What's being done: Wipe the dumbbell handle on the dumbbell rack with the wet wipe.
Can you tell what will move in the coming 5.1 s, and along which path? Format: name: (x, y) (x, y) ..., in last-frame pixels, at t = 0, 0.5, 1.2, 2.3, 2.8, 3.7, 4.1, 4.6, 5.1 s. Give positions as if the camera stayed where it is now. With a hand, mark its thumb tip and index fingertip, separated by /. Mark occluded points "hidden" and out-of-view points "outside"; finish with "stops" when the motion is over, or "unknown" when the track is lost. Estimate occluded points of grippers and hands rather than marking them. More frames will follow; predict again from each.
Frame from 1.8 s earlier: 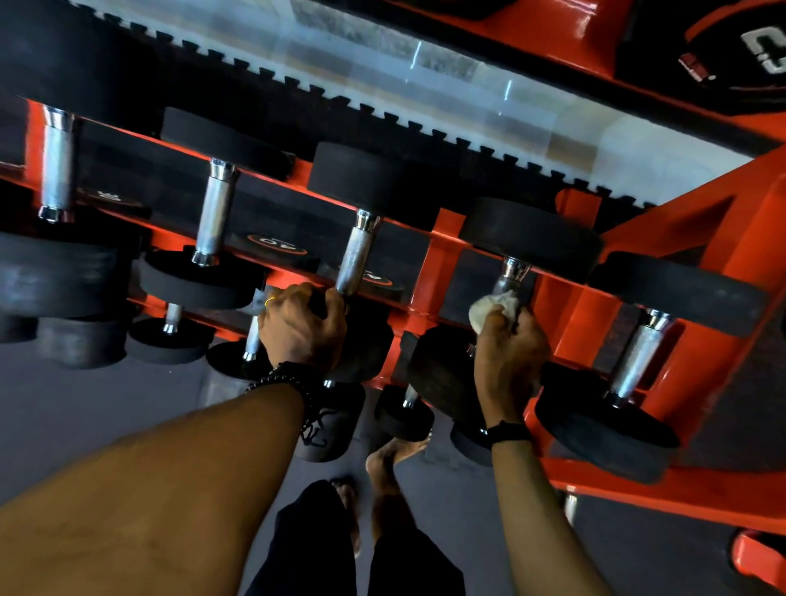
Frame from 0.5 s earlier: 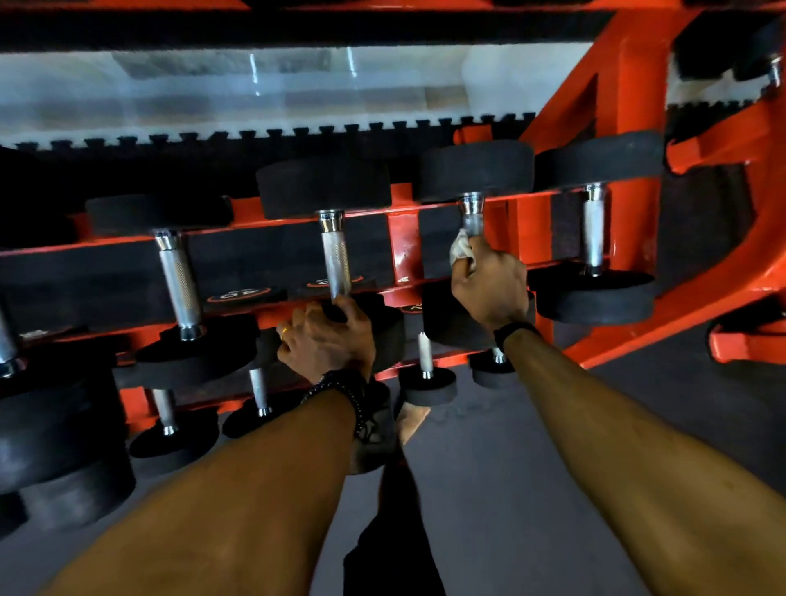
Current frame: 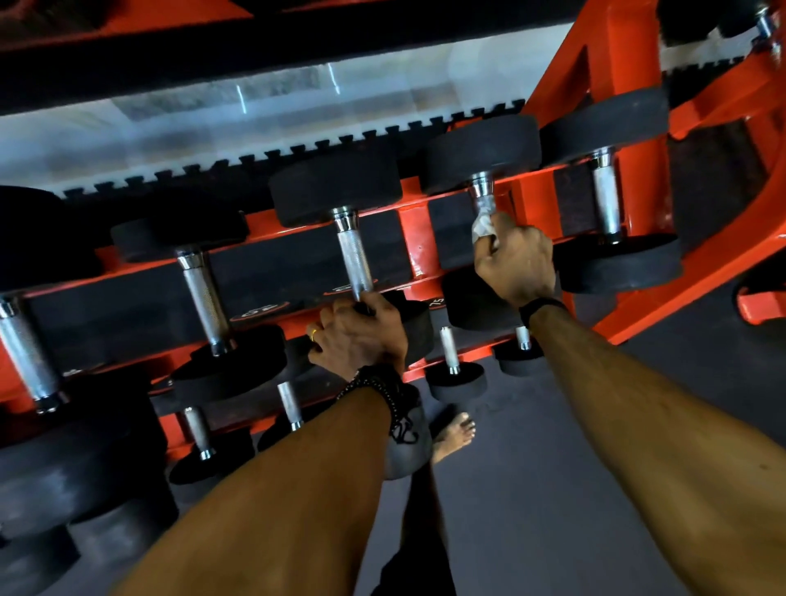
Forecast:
white wet wipe: (484, 226) (379, 270) (386, 265) (347, 297) (349, 295) (351, 292) (352, 253) (365, 230) (371, 225)
left hand: (362, 292)/(353, 310) (185, 328)/(178, 339) (190, 319)/(191, 346) (198, 329)/(205, 346) stops
right hand: (489, 238)/(493, 226) (381, 264)/(391, 274) (391, 285)/(395, 253) (336, 221)/(338, 267) (300, 272)/(333, 281) (344, 312)/(351, 289) (354, 248)/(366, 247) (364, 237)/(364, 245) (372, 238)/(363, 237)

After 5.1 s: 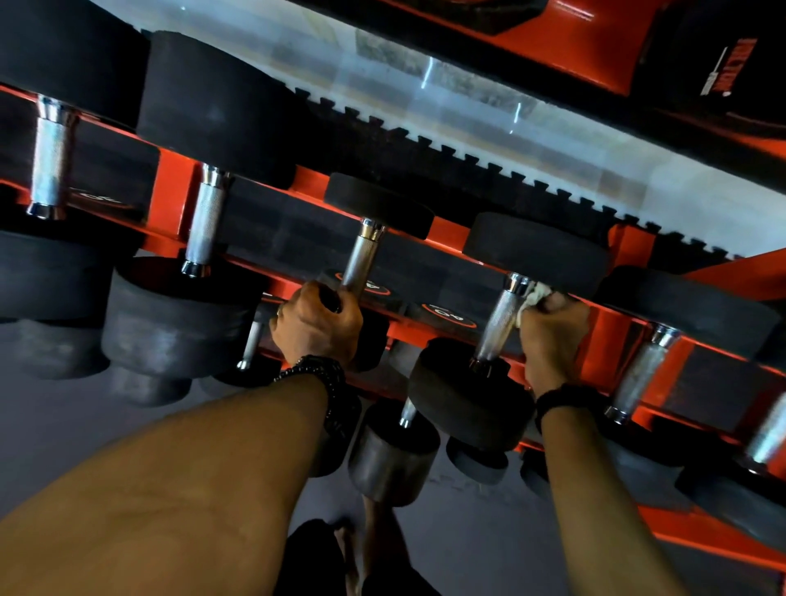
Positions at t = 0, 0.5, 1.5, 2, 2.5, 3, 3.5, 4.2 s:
white wet wipe: (533, 299) (480, 324) (481, 326) (495, 345) (528, 303) (485, 311) (475, 347) (523, 293)
right hand: (526, 310)/(517, 302) (488, 366)/(473, 339) (470, 334)/(497, 326) (493, 346)/(507, 335) (513, 323)/(503, 314) (497, 328)/(480, 302) (473, 359)/(471, 351) (467, 310)/(484, 303)

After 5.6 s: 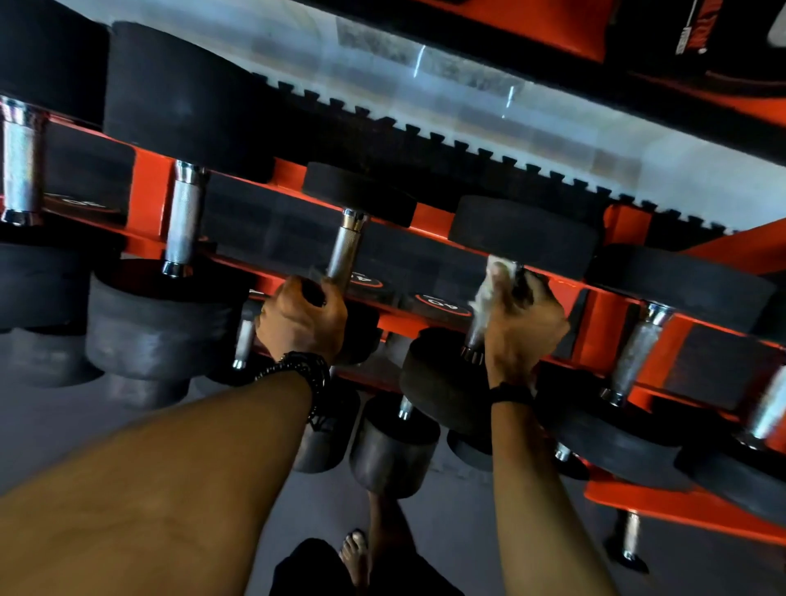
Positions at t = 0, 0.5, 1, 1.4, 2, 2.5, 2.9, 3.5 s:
white wet wipe: (493, 284) (516, 273) (474, 281) (479, 284) (495, 321) (501, 329) (513, 327) (530, 328)
right hand: (504, 259)/(507, 280) (490, 268)/(490, 276) (468, 275)/(471, 271) (479, 272)/(478, 273) (493, 337)/(491, 327) (509, 328)/(513, 327) (520, 347)/(513, 332) (525, 343)/(528, 318)

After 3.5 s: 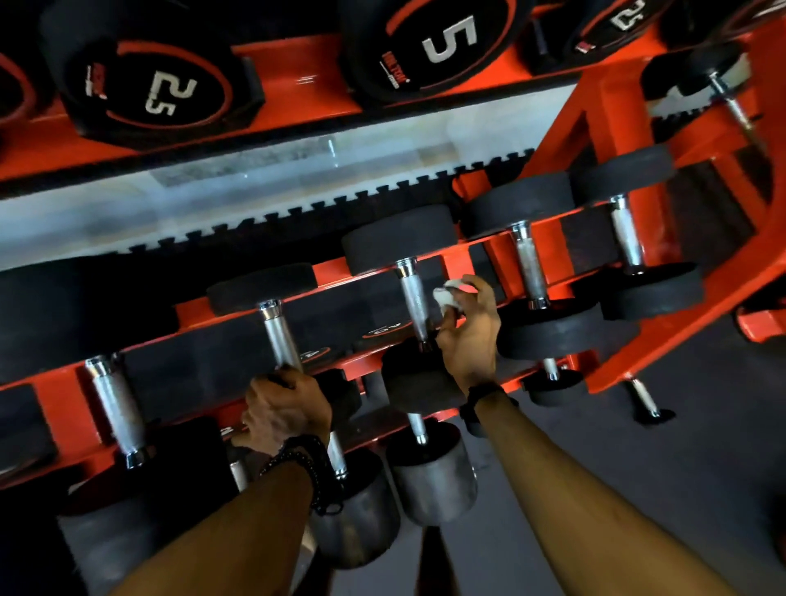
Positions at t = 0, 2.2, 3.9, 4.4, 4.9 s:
white wet wipe: (451, 296) hidden (291, 379) (298, 352) (305, 326)
left hand: (281, 362)/(282, 383) (119, 454)/(127, 475) (124, 456)/(132, 472) unknown
right hand: (455, 309)/(445, 290) (248, 338)/(271, 365) (296, 385)/(302, 378) unknown

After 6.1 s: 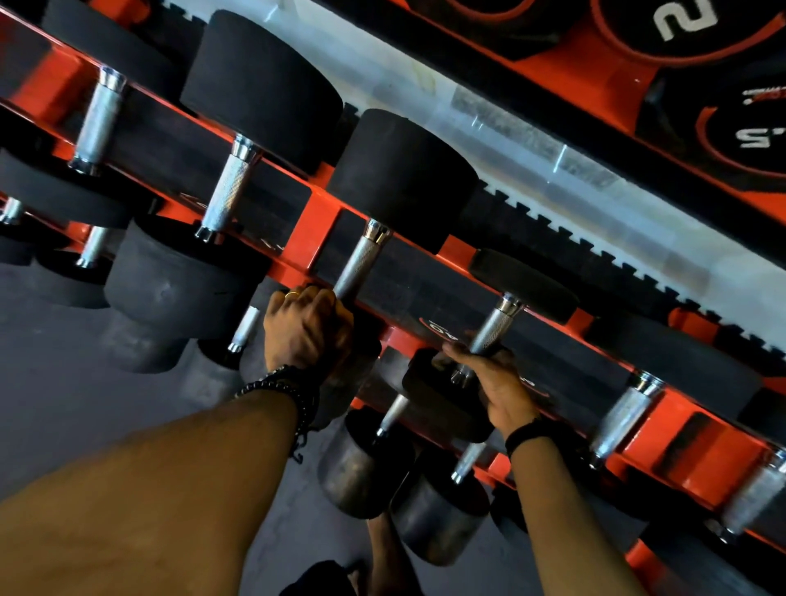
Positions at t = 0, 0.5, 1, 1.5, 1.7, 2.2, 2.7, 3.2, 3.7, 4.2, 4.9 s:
white wet wipe: hidden hidden (512, 365) (506, 353) (507, 342) (504, 362) (482, 382) (462, 370) (514, 330) (489, 370) (454, 356)
right hand: (444, 349)/(447, 347) (473, 374)/(468, 351) (520, 364)/(521, 352) (500, 364)/(504, 353) (500, 355)/(503, 349) (522, 370)/(512, 357) (477, 381)/(485, 370) (469, 364)/(471, 355) (509, 340)/(511, 325) (490, 365)/(484, 355) (481, 365)/(471, 351)

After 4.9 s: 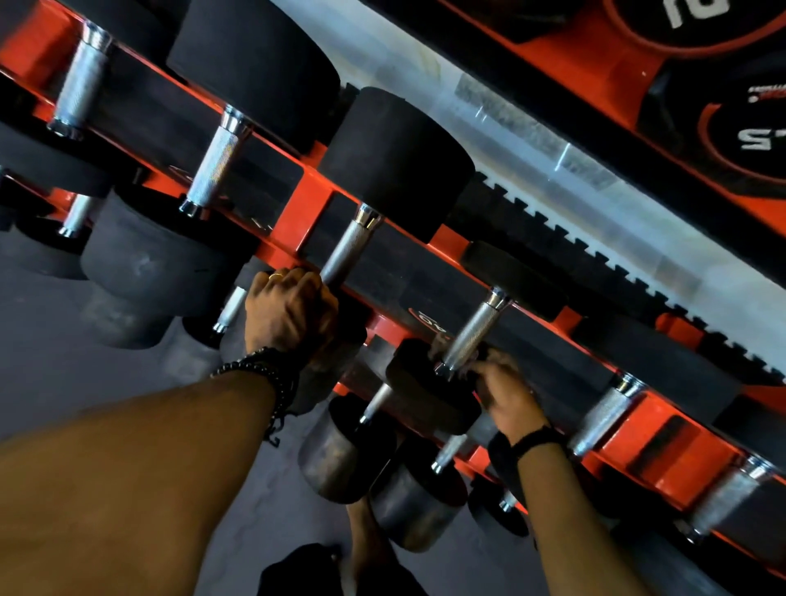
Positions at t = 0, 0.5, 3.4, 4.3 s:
white wet wipe: (440, 348) (444, 350) (503, 310) (489, 338)
right hand: (466, 358)/(457, 343) (432, 321)/(447, 307) (500, 309)/(489, 300) (491, 344)/(494, 334)

